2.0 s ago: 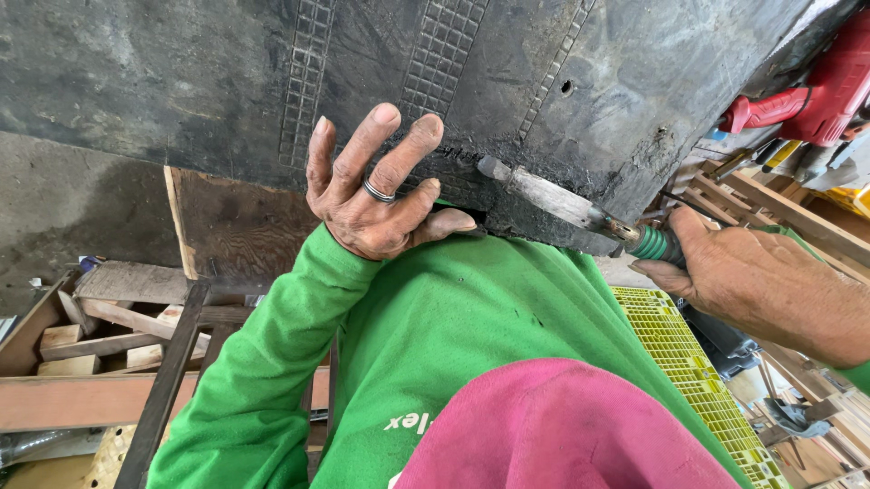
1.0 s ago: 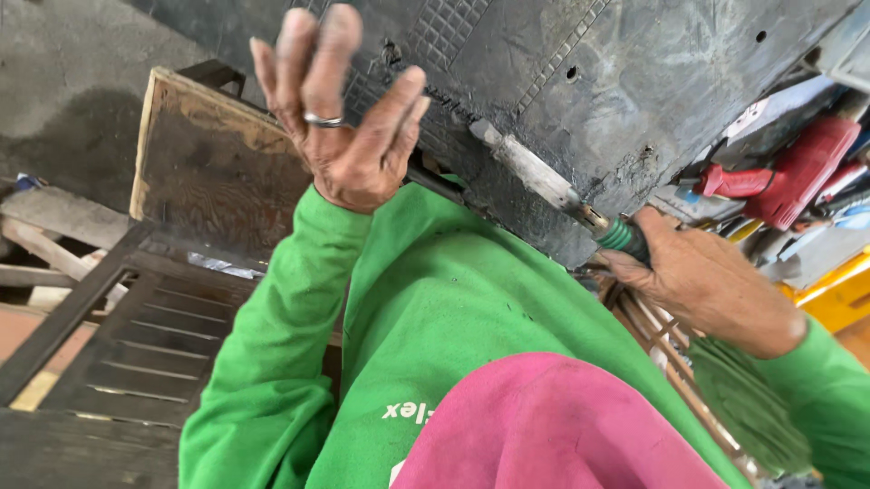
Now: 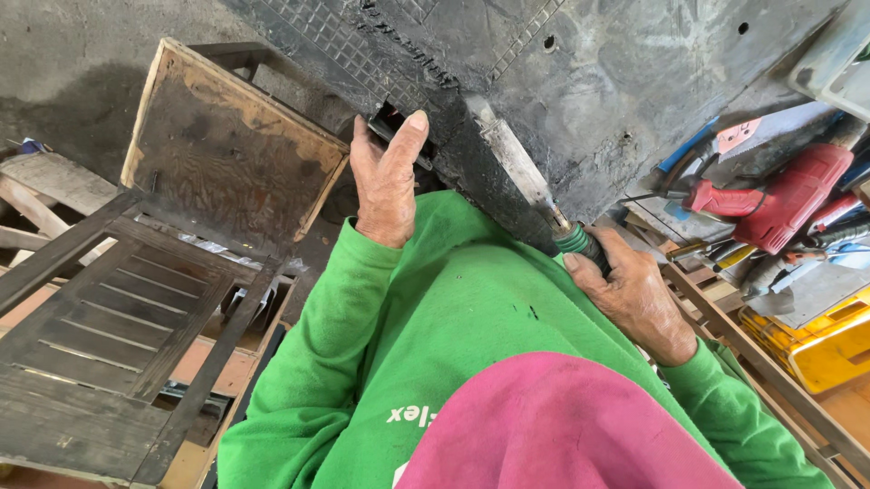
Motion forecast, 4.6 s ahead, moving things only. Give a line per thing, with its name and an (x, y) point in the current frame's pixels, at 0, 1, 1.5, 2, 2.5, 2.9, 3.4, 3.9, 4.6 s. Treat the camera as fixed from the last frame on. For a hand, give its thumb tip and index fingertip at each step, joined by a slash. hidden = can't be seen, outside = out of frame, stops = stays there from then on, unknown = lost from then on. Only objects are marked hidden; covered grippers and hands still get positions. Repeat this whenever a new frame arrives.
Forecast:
soldering iron with green handle: (542, 201) (509, 219) (497, 221) (493, 221) (493, 217) stops
left hand: (412, 123)/(396, 97) (419, 110)/(403, 65) (418, 105)/(421, 84) (420, 114)/(427, 102) (407, 136)/(430, 103) (419, 120)/(423, 99) (418, 114)/(420, 94) (418, 111)/(419, 95) (406, 113)/(395, 80)
right hand: (570, 262)/(579, 234) (520, 284)/(552, 269) (505, 286)/(537, 275) (498, 282)/(534, 274) (498, 278)/(534, 274) (499, 279)/(536, 276) (498, 277)/(535, 274) (497, 276)/(535, 274) (499, 274)/(524, 261)

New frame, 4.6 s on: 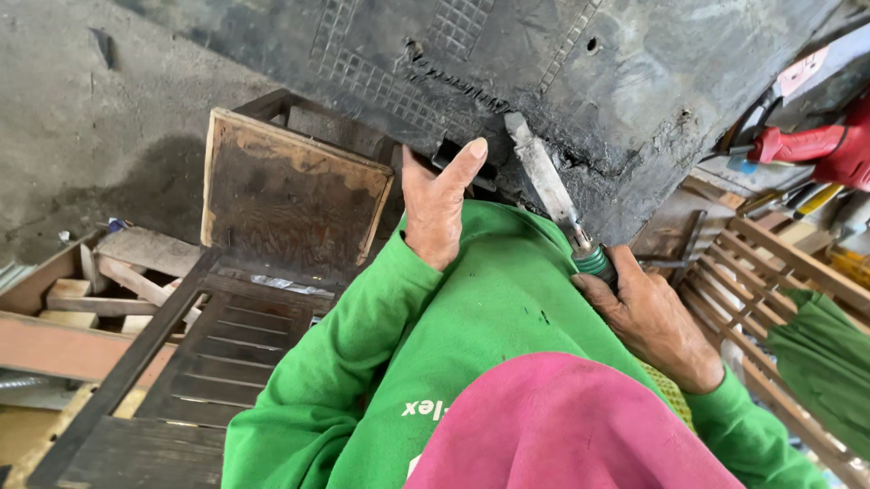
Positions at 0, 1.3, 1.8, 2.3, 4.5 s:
soldering iron with green handle: (564, 217) (510, 175) (508, 169) (507, 168) (589, 207)
left hand: (471, 151)/(450, 119) (289, 101)/(279, 79) (291, 91)/(267, 68) (292, 93)/(287, 75) (547, 51)/(538, 37)
right hand: (582, 279)/(603, 261) (543, 241)/(564, 202) (537, 230)/(571, 204) (536, 225)/(568, 201) (631, 279)/(653, 236)

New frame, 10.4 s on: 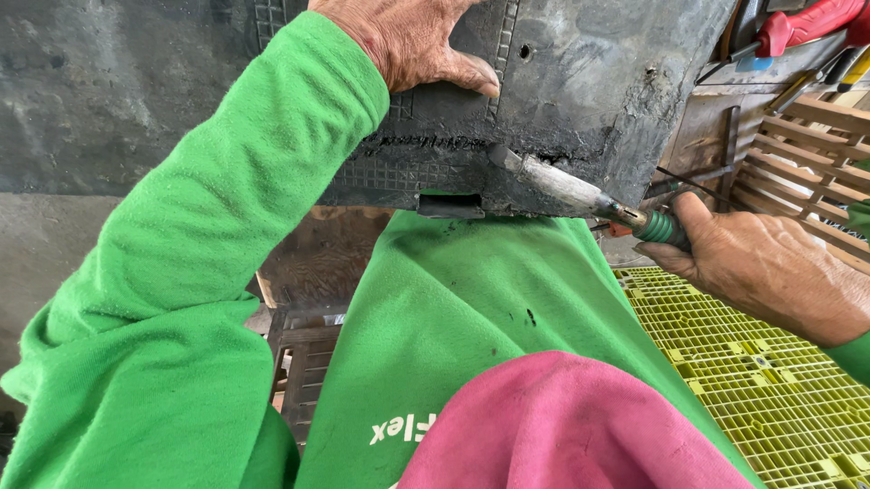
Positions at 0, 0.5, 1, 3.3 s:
soldering iron with green handle: (595, 201) (592, 200) (598, 234) (575, 227)
right hand: (649, 253)/(693, 223) (642, 251)/(688, 225) (632, 290)/(642, 270) (604, 287)/(625, 261)

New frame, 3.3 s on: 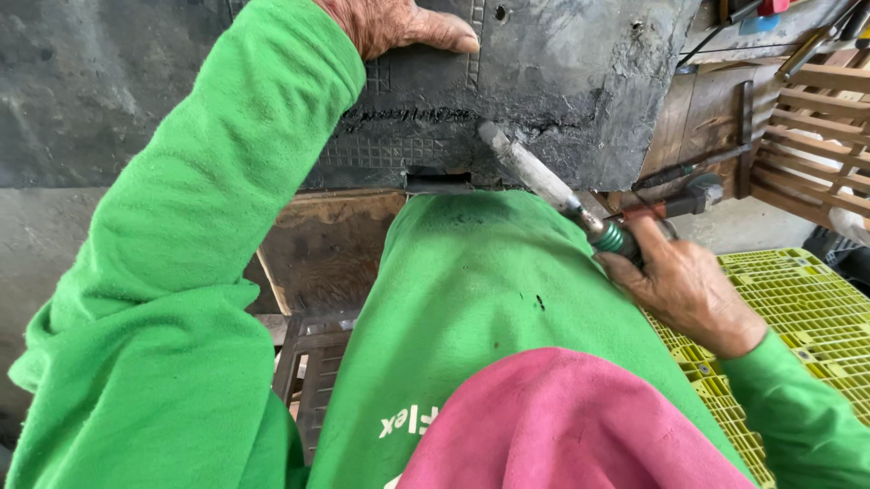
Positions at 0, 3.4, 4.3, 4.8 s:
soldering iron with green handle: (568, 202) (487, 225) (519, 234) (508, 246)
left hand: (463, 52)/(411, 12) (463, 48)/outside unknown
right hand: (603, 261)/(624, 233) (486, 291)/(516, 289) (536, 295)/(541, 290) (524, 304)/(533, 296)

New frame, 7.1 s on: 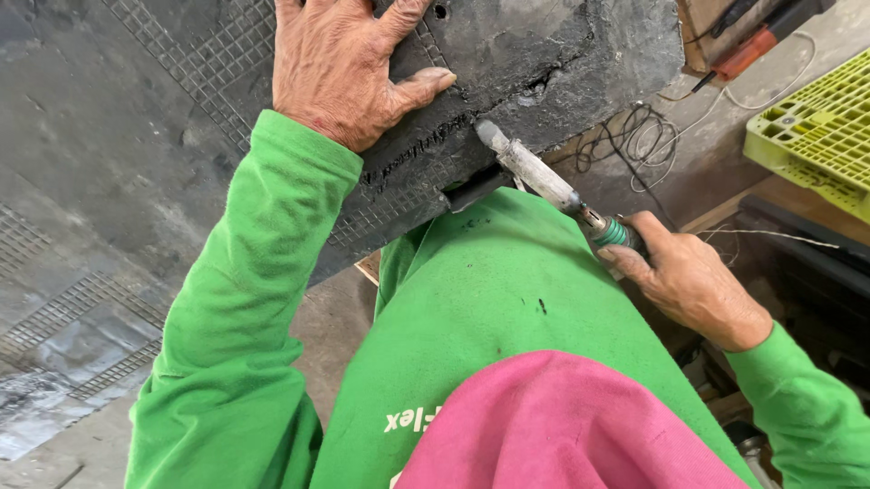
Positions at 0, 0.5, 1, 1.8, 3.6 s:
soldering iron with green handle: (568, 200) (575, 215) (566, 220) (572, 212) (565, 226)
left hand: (437, 81)/outside (434, 85)/(415, 14) (441, 79)/outside (442, 81)/outside unknown
right hand: (611, 255)/(630, 241) (615, 271)/(621, 249) (599, 285)/(643, 275) (606, 272)/(647, 258) (602, 288)/(630, 280)

